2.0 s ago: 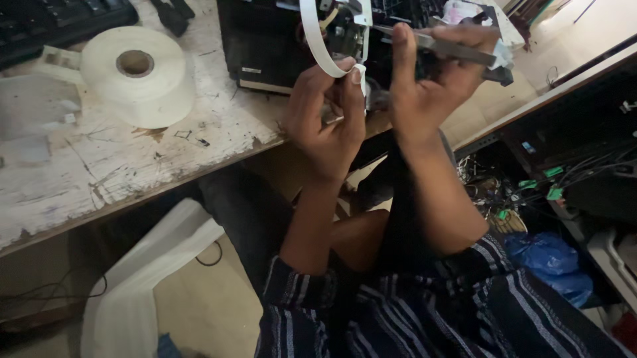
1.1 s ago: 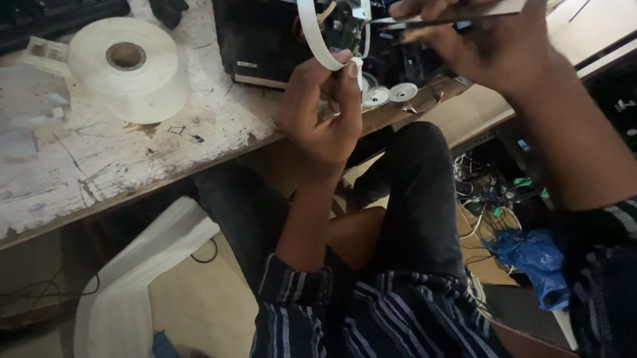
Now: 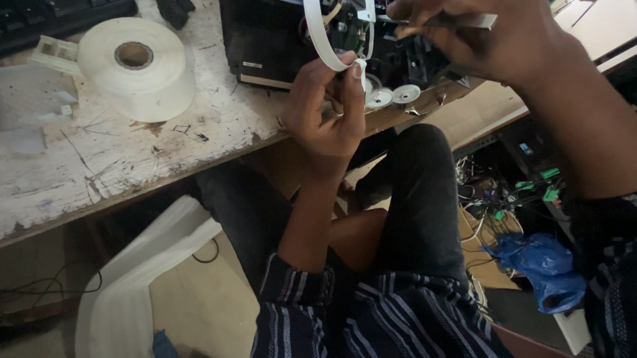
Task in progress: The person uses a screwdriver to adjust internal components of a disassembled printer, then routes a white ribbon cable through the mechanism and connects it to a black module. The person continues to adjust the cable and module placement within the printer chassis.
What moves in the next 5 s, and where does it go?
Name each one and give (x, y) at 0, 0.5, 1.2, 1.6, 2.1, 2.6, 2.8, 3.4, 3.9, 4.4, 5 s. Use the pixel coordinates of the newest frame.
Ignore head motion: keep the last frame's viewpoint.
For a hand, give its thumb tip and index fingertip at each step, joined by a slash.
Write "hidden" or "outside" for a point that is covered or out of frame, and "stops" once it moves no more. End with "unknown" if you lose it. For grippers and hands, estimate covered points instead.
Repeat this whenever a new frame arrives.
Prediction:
metal tweezers: (443, 21) (449, 12) (444, 22) (438, 29) (434, 37) (431, 34) (431, 34) (434, 27) (430, 31) (429, 34) (425, 37)
right hand: (426, 24)/(422, 11) (422, 19)/(426, 13) (417, 19)/(422, 20) (412, 26)/(420, 26) (411, 31)/(419, 33) (411, 31)/(416, 30) (408, 25)/(412, 29) (409, 20)/(413, 22) (410, 21)/(413, 24) (408, 20)/(412, 27) (402, 25)/(410, 28)

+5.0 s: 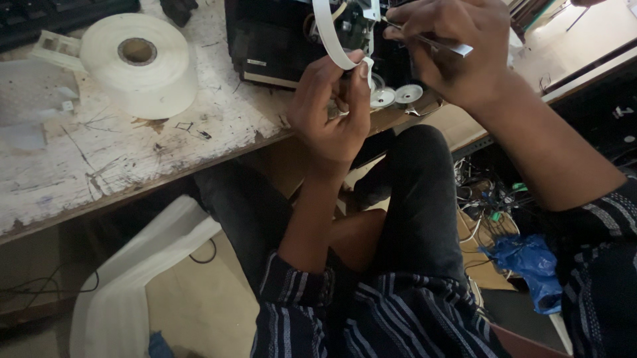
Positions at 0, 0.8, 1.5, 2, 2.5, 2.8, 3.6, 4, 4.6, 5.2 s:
metal tweezers: (430, 39) (423, 55) (424, 52) (423, 58) (426, 49) (426, 52) (477, 80) (427, 195) (433, 211) (466, 119)
white ribbon cable: (329, 41) (330, 39) (330, 38) (334, 35) (332, 36) (333, 39) (330, 32) (332, 32) (334, 34) (337, 28)
left hand: (363, 68)/(357, 52) (365, 68)/(359, 52) (363, 67)/(359, 51) (365, 66)/(360, 50) (366, 65)/(362, 48) (367, 69)/(362, 50) (366, 64)/(362, 48) (372, 65)/(368, 51) (377, 64)/(373, 55) (378, 64)/(372, 50)
right hand: (407, 26)/(415, 29) (392, 42)/(406, 42) (403, 39)/(411, 41) (401, 40)/(412, 38) (399, 40)/(411, 37) (396, 41)/(407, 38) (462, 94)/(433, 93) (422, 200)/(417, 194) (424, 216)/(423, 211) (450, 109)/(452, 100)

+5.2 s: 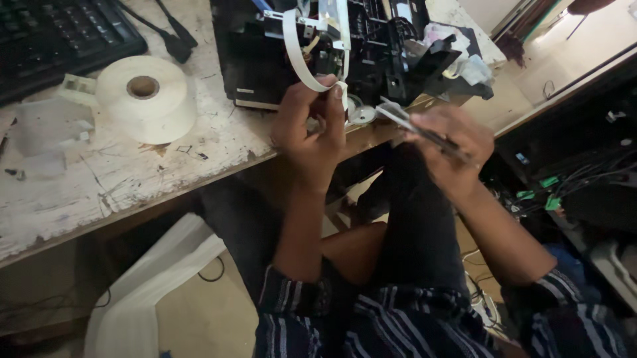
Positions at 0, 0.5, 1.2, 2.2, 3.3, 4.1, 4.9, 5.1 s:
metal tweezers: (426, 134) (412, 72) (403, 70) (377, 104) (406, 72) (391, 80) (394, 57) (396, 53)
right hand: (411, 126)/(411, 118) (383, 58)/(388, 58) (370, 55)/(373, 56) (353, 88)/(365, 80) (388, 61)/(396, 63) (377, 66)/(373, 72) (362, 52)/(371, 56) (368, 49)/(371, 51)

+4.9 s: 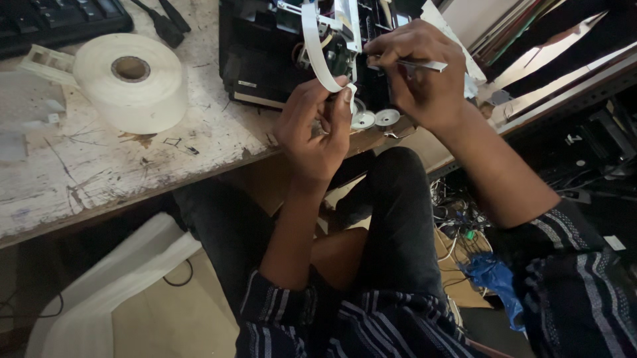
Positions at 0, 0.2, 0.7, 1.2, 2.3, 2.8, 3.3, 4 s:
metal tweezers: (408, 63) (410, 59) (411, 53) (410, 55) (401, 83) (399, 86) (386, 118) (388, 114)
right hand: (375, 55)/(386, 60) (380, 53)/(387, 55) (379, 49)/(388, 52) (378, 51)/(386, 56) (382, 72)/(387, 77) (379, 74)/(387, 77) (364, 96)/(374, 90) (361, 97)/(370, 87)

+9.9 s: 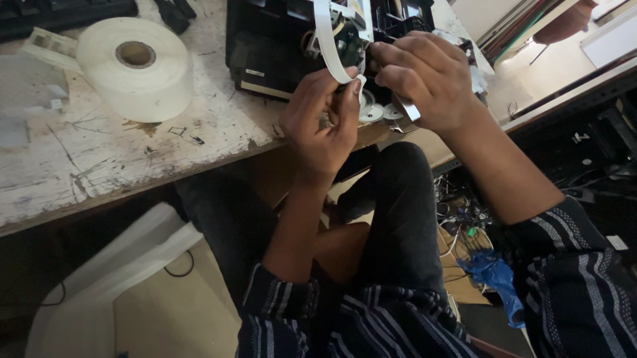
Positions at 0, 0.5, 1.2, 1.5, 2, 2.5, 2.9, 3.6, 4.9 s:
metal tweezers: (402, 99) (399, 106) (391, 112) (393, 109) (393, 108) (394, 107) (403, 117) (452, 141) (486, 63)
white ribbon cable: (328, 52) (329, 51) (328, 52) (330, 49) (331, 50) (330, 51) (333, 48) (369, 29) (369, 29)
left hand: (357, 84)/(353, 70) (357, 83)/(353, 68) (353, 85)/(351, 67) (356, 85)/(352, 67) (355, 84)/(352, 68) (356, 82)/(352, 67) (357, 81)/(353, 66) (329, 101)/(311, 80) (488, 165)/(452, 94)
right hand: (371, 79)/(383, 70) (367, 80)/(383, 72) (369, 80)/(376, 73) (368, 84)/(377, 73) (372, 77)/(378, 72) (369, 75)/(376, 71) (374, 89)/(382, 78) (433, 137)/(431, 130) (507, 150)/(475, 35)

